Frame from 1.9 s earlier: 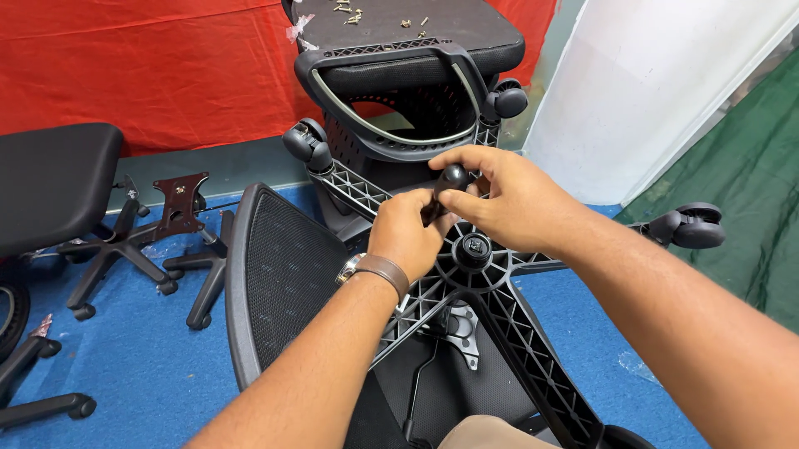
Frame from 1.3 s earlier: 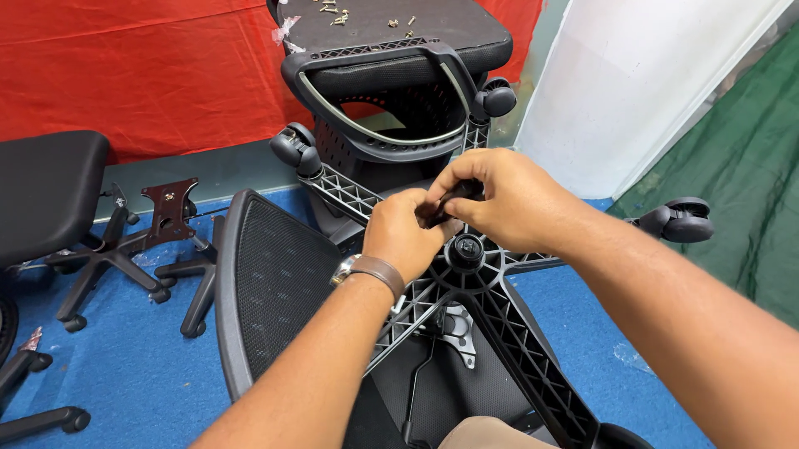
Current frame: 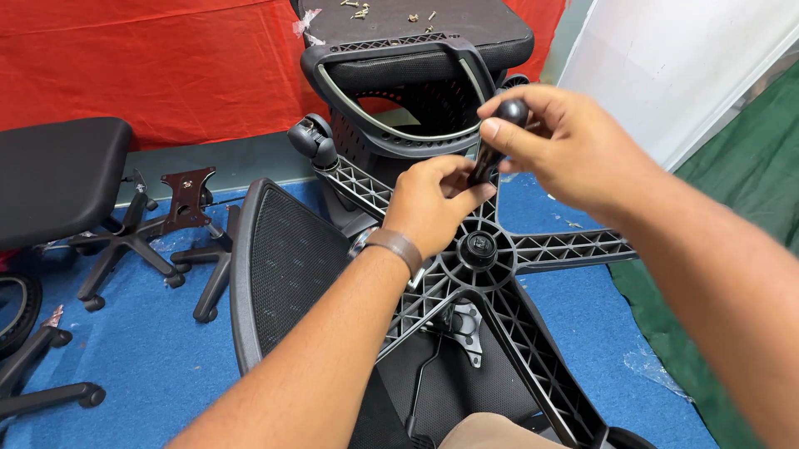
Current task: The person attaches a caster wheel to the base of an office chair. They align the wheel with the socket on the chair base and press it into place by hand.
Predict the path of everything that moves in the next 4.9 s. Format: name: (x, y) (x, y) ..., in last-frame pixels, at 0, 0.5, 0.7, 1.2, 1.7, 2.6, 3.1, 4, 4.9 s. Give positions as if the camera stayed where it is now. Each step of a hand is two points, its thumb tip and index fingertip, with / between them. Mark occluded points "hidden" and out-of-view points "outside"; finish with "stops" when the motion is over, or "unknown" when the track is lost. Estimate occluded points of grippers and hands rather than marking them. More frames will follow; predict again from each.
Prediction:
black tool with rounded handle: (498, 137) (500, 173) (506, 182) (483, 189) (482, 190) (504, 189) (495, 186) stops
left hand: (489, 194)/(480, 179) (486, 210)/(489, 190) (494, 218)/(483, 203) (494, 217)/(485, 201) (495, 209)/(486, 191) (505, 215)/(479, 207) (504, 216)/(490, 210) (502, 214)/(494, 204) (496, 222)/(475, 211)
right hand: (488, 134)/(484, 128) (489, 177)/(481, 159) (487, 187)/(494, 182) (477, 199)/(482, 181) (479, 199)/(458, 172) (489, 194)/(497, 179) (491, 192)/(485, 165) (482, 189)/(494, 172) (476, 192)/(482, 177)

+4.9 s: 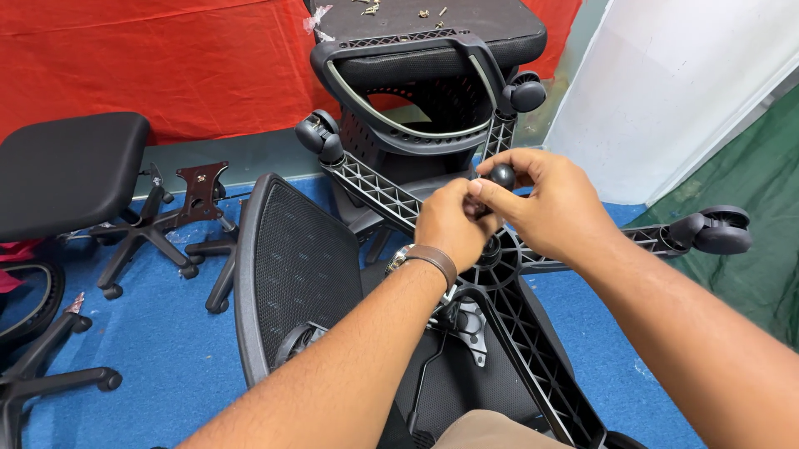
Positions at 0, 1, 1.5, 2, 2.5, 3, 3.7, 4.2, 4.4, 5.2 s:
black tool with rounded handle: (496, 185) (497, 183) (489, 181) (500, 182) (506, 180) (498, 183) (484, 175) (536, 137) (532, 166) (522, 195)
left hand: (499, 222)/(479, 211) (502, 210)/(498, 200) (491, 209)/(483, 192) (498, 211)/(484, 203) (502, 214)/(488, 200) (504, 210)/(494, 201) (497, 204)/(484, 197) (542, 183)/(535, 180) (538, 206)/(522, 203) (540, 228)/(517, 214)
right hand: (478, 191)/(485, 177) (487, 179)/(480, 156) (477, 198)/(474, 167) (482, 189)/(485, 164) (491, 195)/(499, 173) (485, 190)/(479, 171) (474, 184)/(485, 158) (533, 134)/(524, 113) (531, 164)/(522, 146) (514, 202)/(514, 183)

